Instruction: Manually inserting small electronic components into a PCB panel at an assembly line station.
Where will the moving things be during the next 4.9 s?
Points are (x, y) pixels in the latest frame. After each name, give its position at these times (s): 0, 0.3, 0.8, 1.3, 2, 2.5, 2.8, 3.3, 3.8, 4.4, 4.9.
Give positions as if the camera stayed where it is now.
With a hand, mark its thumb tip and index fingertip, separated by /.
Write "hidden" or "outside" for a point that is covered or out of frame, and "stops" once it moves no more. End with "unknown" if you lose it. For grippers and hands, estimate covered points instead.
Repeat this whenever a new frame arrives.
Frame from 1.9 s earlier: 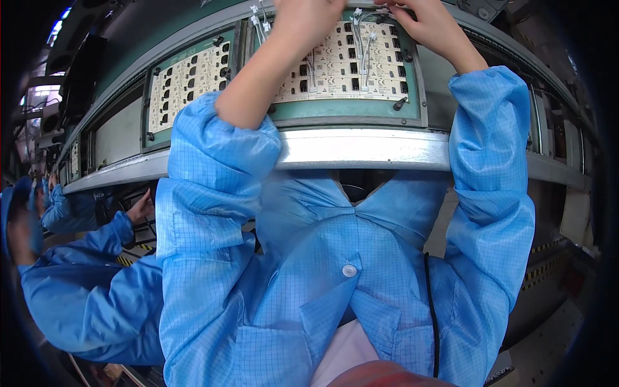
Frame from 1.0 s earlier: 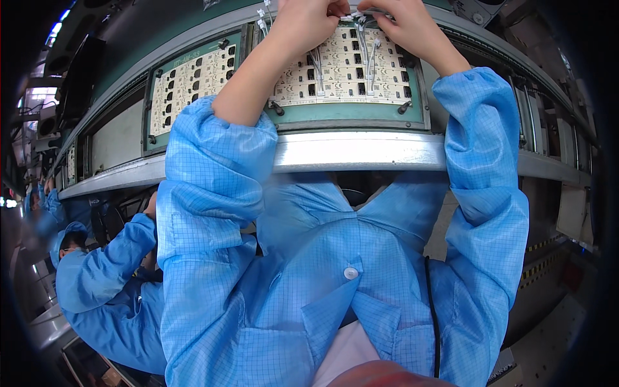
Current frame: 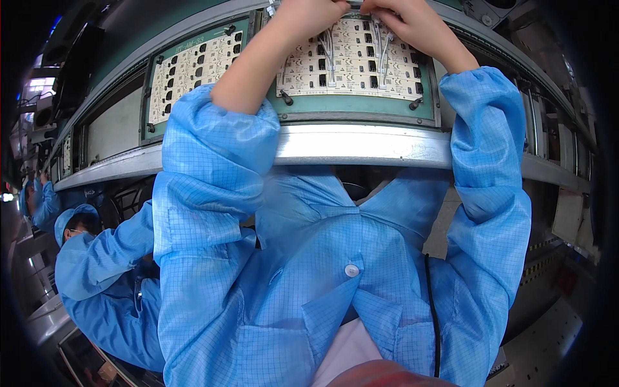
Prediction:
left hand: (348, 6)/outside outside (295, 8)/outside (280, 9)/outside (262, 11)/(257, 8) (282, 21)/(277, 7) (283, 26)/(282, 6) (276, 21)/(276, 8) (273, 45)/(274, 31) (285, 67)/(286, 67) (295, 87)/(297, 83)
right hand: (375, 14)/(368, 11) (379, 4)/outside (378, 1)/outside (311, 3)/(304, 3) outside (300, 5)/(299, 6) (294, 6)/(292, 7) (294, 5)/(295, 6) (336, 41)/(328, 34) (363, 61)/(352, 58) (379, 87)/(359, 73)

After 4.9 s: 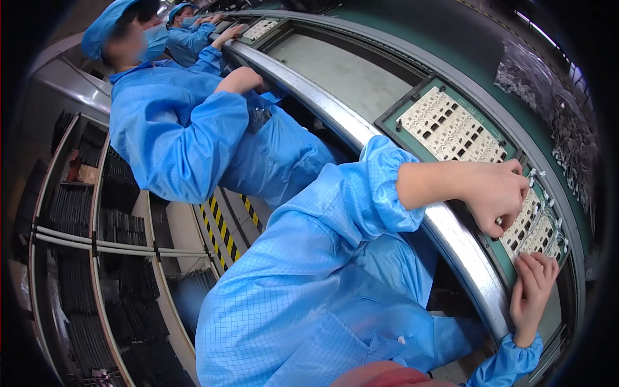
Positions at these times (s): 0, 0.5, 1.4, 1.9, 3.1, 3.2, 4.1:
green carrier pallet with wired PCB panel: (527, 230) (527, 230) (527, 230) (527, 230) (537, 261) (537, 268) (547, 304)
left hand: (494, 231)/(495, 227) (496, 209)/(504, 209) (512, 224)/(516, 210) (530, 208)/(540, 194) (453, 94)/(466, 87) (444, 92)/(458, 84) (402, 71)/(412, 62)
right hand: (523, 279)/(524, 261) (542, 306)/(545, 289) (556, 275)/(557, 267) (546, 310)/(566, 288) (509, 217)/(533, 173) (512, 226)/(536, 181) (551, 279)/(568, 275)

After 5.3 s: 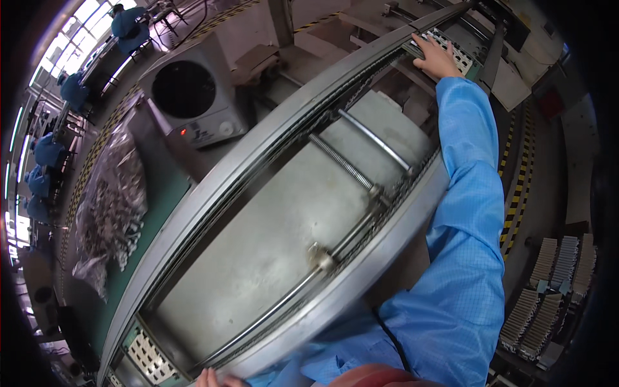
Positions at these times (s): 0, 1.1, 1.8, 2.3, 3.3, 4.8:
green carrier pallet with wired PCB panel: (445, 53) (477, 39) outside outside hidden hidden
green HT-AM-33 carrier pallet with PCB panel: (150, 358) (150, 358) (160, 338) (156, 348) stops
gray wire with white connectors: hidden hidden hidden hidden (99, 341) (117, 339)
gray wire with white connectors: hidden hidden hidden hidden (92, 277) (115, 310)
left hand: (219, 377)/(204, 368) (218, 350)/(189, 341) (151, 349)/(153, 351) (106, 281)/(101, 274) (106, 338)/(103, 337) (134, 341)/(131, 338)
right hand: (417, 63)/(411, 35) (432, 27)/(438, 9) (138, 257)/(122, 252) (115, 266)/(103, 261) (98, 270)/(95, 262) (117, 290)/(119, 284)

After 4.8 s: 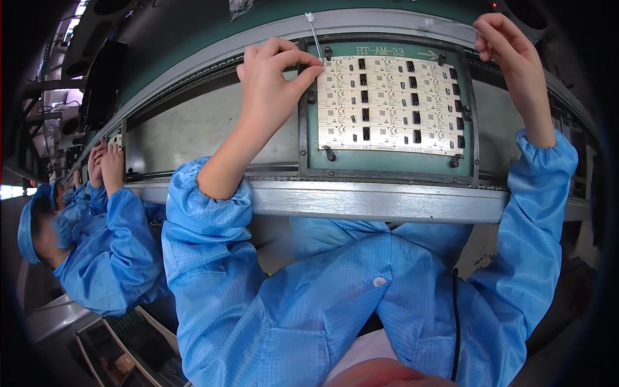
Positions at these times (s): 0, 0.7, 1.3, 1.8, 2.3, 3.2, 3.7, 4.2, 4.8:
gray wire with white connectors: (455, 24) (427, 15) (366, 37) (366, 34) (366, 40) stops
gray wire with white connectors: hidden hidden hidden hidden hidden hidden hidden (485, 34) (430, 51)
left hand: (315, 73)/(314, 66) outside outside (283, 18)/(283, 9) (322, 74)/(327, 71) (311, 80)/(313, 77) (314, 93)/(314, 88) outside outside
right hand: (483, 26)/(477, 25) (443, 38)/(437, 31) (375, 65)/(377, 62) (384, 66)/(381, 60) outside unknown

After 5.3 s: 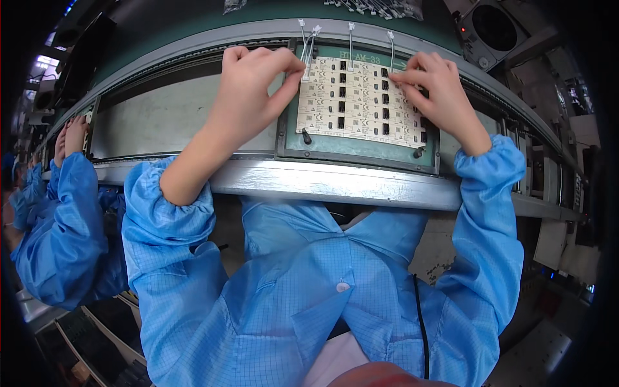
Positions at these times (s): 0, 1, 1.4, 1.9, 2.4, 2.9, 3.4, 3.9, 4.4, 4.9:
gray wire with white connectors: (393, 53) (406, 54) stops
gray wire with white connectors: (307, 48) (314, 62) (309, 61) (321, 57) stops
gray wire with white connectors: hidden hidden hidden (380, 14) (369, 43) (362, 53) (366, 58) stops
gray wire with white connectors: hidden hidden hidden hidden hidden hidden (308, 64) (308, 70) (311, 77) (314, 80)
left hand: (300, 81)/(300, 77) (296, 94)/(297, 90) (295, 96)/(296, 91) (297, 85)/(305, 73) outside outside (305, 96)/(303, 91) (296, 102)/(298, 96) (294, 110)/(299, 106) (297, 132)/(303, 121)
right hand: (407, 83)/(398, 76) (372, 21)/(374, 16) (367, 8)/(370, 6) (422, 2)/(416, 0) (372, 71)/(370, 65) (363, 90)/(359, 85) (391, 44)/(388, 42) (393, 25)/(397, 25) (434, 18)/(434, 11) (427, 35)/(424, 31)

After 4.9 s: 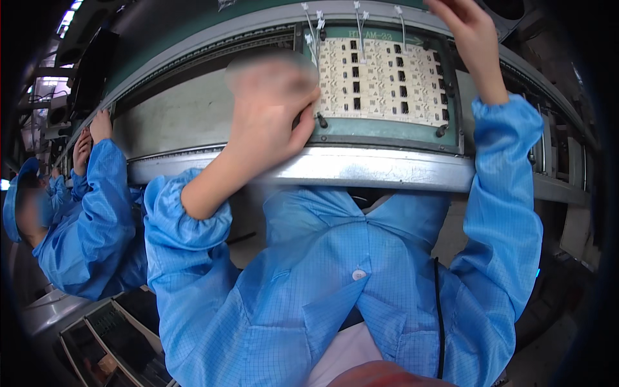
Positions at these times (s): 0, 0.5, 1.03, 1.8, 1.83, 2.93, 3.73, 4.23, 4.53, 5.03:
gray wire with white connectors: hidden (443, 18) (407, 32) stops
gray wire with white connectors: hidden hidden hidden (300, 33) (299, 35) (320, 67) (314, 77) (314, 77) (314, 77) hidden
gray wire with white connectors: hidden hidden hidden hidden hidden hidden hidden hidden (367, 16) (386, 24)
left hand: (307, 110)/(311, 100) outside outside (279, 62)/(288, 52) (281, 68)/(289, 59) (303, 107)/(311, 101) outside outside (337, 16)/(340, 7) (362, 48)/(364, 45)
right hand: (429, 2)/outside (471, 48)/(465, 31) (420, 59)/(420, 51) (436, 58)/(419, 48) (430, 44)/(414, 33) outside (419, 68)/(419, 61) (419, 74)/(417, 70) (423, 78)/(416, 70) outside

